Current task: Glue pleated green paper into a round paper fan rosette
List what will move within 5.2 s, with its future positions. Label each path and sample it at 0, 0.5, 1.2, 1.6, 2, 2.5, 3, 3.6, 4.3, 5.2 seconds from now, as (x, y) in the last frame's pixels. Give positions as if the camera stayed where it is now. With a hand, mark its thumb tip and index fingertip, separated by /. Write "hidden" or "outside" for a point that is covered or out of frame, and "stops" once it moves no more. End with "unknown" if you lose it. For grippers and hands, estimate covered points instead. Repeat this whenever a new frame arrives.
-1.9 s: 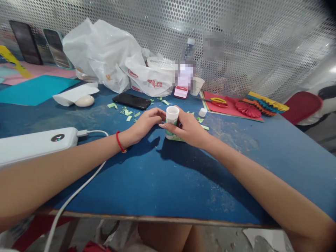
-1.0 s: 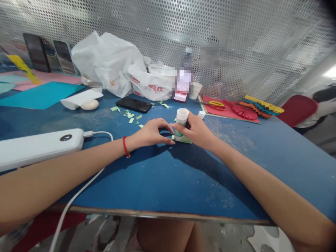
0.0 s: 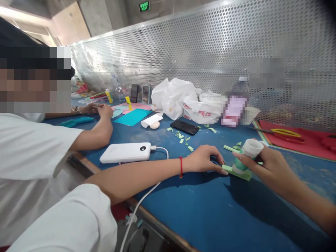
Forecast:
green and white glue stick: (246, 156) (252, 155) (265, 135) (241, 115) (234, 115) (243, 115) (244, 115) (241, 123) stops
pleated green paper fan: (237, 173) (237, 172) (241, 171) (242, 169) (242, 169) (241, 167) (242, 168) (242, 164) (236, 148) (246, 159)
long green paper strip: (233, 150) (233, 150) (233, 150) (233, 150) (233, 150) (233, 150) (233, 150) (237, 145) hidden (270, 151)
left hand: (229, 176)/(223, 168) (228, 177)/(221, 168) (229, 177)/(222, 169) (231, 175)/(226, 167) (230, 173)/(225, 166) (231, 172)/(226, 166) (229, 173)/(225, 166) (231, 170)/(227, 163) (226, 148)/(219, 142) (230, 157)/(234, 151)
right hand: (236, 154)/(249, 161) (242, 152)/(254, 160) (264, 135)/(259, 133) (230, 127)/(227, 128) (223, 127)/(224, 124) (231, 128)/(228, 126) (219, 126)/(218, 123) (243, 154)/(239, 148) (242, 153)/(250, 155) (264, 144)/(279, 149)

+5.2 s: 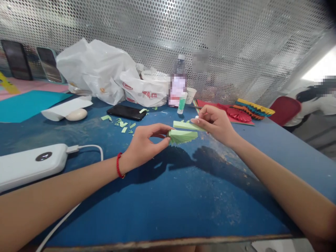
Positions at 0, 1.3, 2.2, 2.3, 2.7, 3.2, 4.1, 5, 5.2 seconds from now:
pleated green paper fan: (183, 137) (178, 134) (176, 134) (175, 134) (175, 136) (175, 135) (168, 132) (170, 131) (166, 130)
long green paper strip: (188, 126) (185, 131) (181, 132) (180, 133) hidden hidden (177, 127) (209, 112) (205, 109)
left hand: (170, 139)/(174, 132) (171, 136)/(172, 130) (171, 136)/(174, 121) (169, 139)/(175, 121) (169, 127)/(173, 123) (171, 128)/(172, 122) (175, 131)/(169, 125) (173, 131)/(170, 124) (170, 130)/(167, 125)
right hand: (192, 120)/(203, 122) (184, 128)/(194, 129) (184, 129)/(193, 132) (183, 129)/(192, 132) (182, 131)/(189, 132) (175, 141)/(172, 139) (177, 137)/(183, 143) (208, 101)/(199, 110) (202, 107)/(197, 108)

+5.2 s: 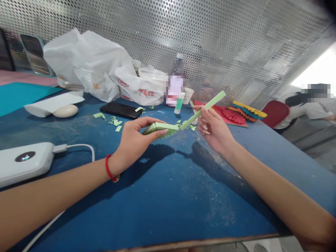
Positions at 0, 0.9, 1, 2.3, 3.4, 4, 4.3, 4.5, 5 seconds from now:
pleated green paper fan: (163, 130) (165, 130) (167, 132) (168, 130) (169, 128) (176, 136) (175, 135) (173, 138) (172, 140)
long green paper strip: (203, 110) (182, 118) (179, 119) (176, 129) (179, 128) (184, 144) hidden hidden hidden
left hand: (167, 130)/(164, 125) (169, 130)/(164, 123) (172, 133)/(166, 125) (170, 132)/(163, 127) (164, 124)/(162, 119) (170, 137)/(169, 130) (170, 139)/(170, 130) (171, 142)/(170, 132) (174, 141)/(171, 127)
right hand: (200, 108)/(195, 108) (199, 111)/(195, 116) (194, 114)/(192, 119) (184, 127)/(186, 131) (182, 128)/(183, 129) (171, 145)/(174, 125) (174, 143)/(176, 135) (173, 143)/(176, 138) (172, 143)/(174, 142)

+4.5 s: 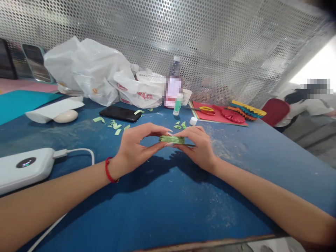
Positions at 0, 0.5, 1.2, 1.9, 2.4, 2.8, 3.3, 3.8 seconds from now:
pleated green paper fan: (172, 140) (170, 142) (171, 139) (176, 139) (173, 139) (173, 139) (172, 146) (174, 126)
left hand: (170, 144)/(169, 133) (173, 143)/(170, 129) (174, 143)/(168, 129) (172, 137)/(170, 122) (168, 129)/(169, 124) (171, 146)/(169, 139) (166, 148)/(167, 148) (168, 140)/(167, 118)
right hand: (172, 145)/(174, 140) (171, 144)/(173, 143) (173, 141)/(175, 141) (177, 139)/(173, 136) (184, 136)/(177, 137) (180, 137)/(176, 136) (178, 143)/(172, 141) (178, 139)/(184, 127)

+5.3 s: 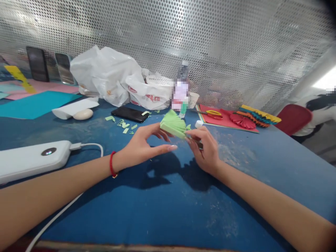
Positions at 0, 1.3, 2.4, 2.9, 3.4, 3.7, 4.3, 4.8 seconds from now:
green and white glue stick: (184, 108) (184, 108) (184, 108) (187, 100) (188, 93) (165, 117) (176, 125) (173, 126)
pleated green paper fan: (174, 125) hidden (170, 139) (169, 137) (170, 135) (169, 138) (170, 141) (169, 141)
long green paper strip: (187, 138) hidden (186, 139) (185, 140) (185, 139) (184, 141) (183, 141) (180, 141)
left hand: (174, 148)/(173, 135) (170, 145)/(172, 132) (163, 143)/(164, 141) (164, 141)/(165, 140) (165, 139)/(165, 137) (165, 141)/(164, 139) stops
right hand: (189, 140)/(185, 135) (172, 158)/(163, 149) (187, 120)/(183, 114) (179, 101)/(182, 101) (178, 73)/(191, 87) (153, 112)/(170, 117) (170, 119)/(180, 124) (165, 118)/(178, 126)

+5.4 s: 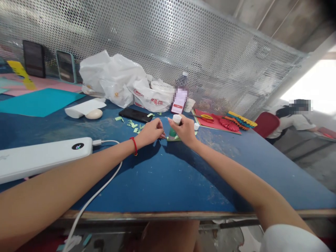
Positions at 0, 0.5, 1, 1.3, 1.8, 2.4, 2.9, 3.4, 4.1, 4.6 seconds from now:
green and white glue stick: (175, 126) (170, 126) (171, 125) (172, 125) (177, 125) (188, 118) (179, 127) (175, 126) stops
left hand: (162, 132)/(161, 129) (159, 131)/(158, 128) (166, 141)/(164, 137) (171, 141)/(166, 136) (172, 141)/(168, 137) (173, 141)/(168, 138) (173, 142)/(167, 138) (167, 142)/(166, 139) (164, 139)/(167, 129) (168, 142)/(167, 138)
right hand: (169, 119)/(178, 125) (164, 120)/(174, 125) (166, 121)/(174, 126) (166, 121)/(174, 125) (170, 122)/(179, 126) (181, 114)/(190, 118) (172, 124)/(181, 128) (169, 121)/(179, 127) (167, 122)/(175, 127) (168, 122)/(175, 126)

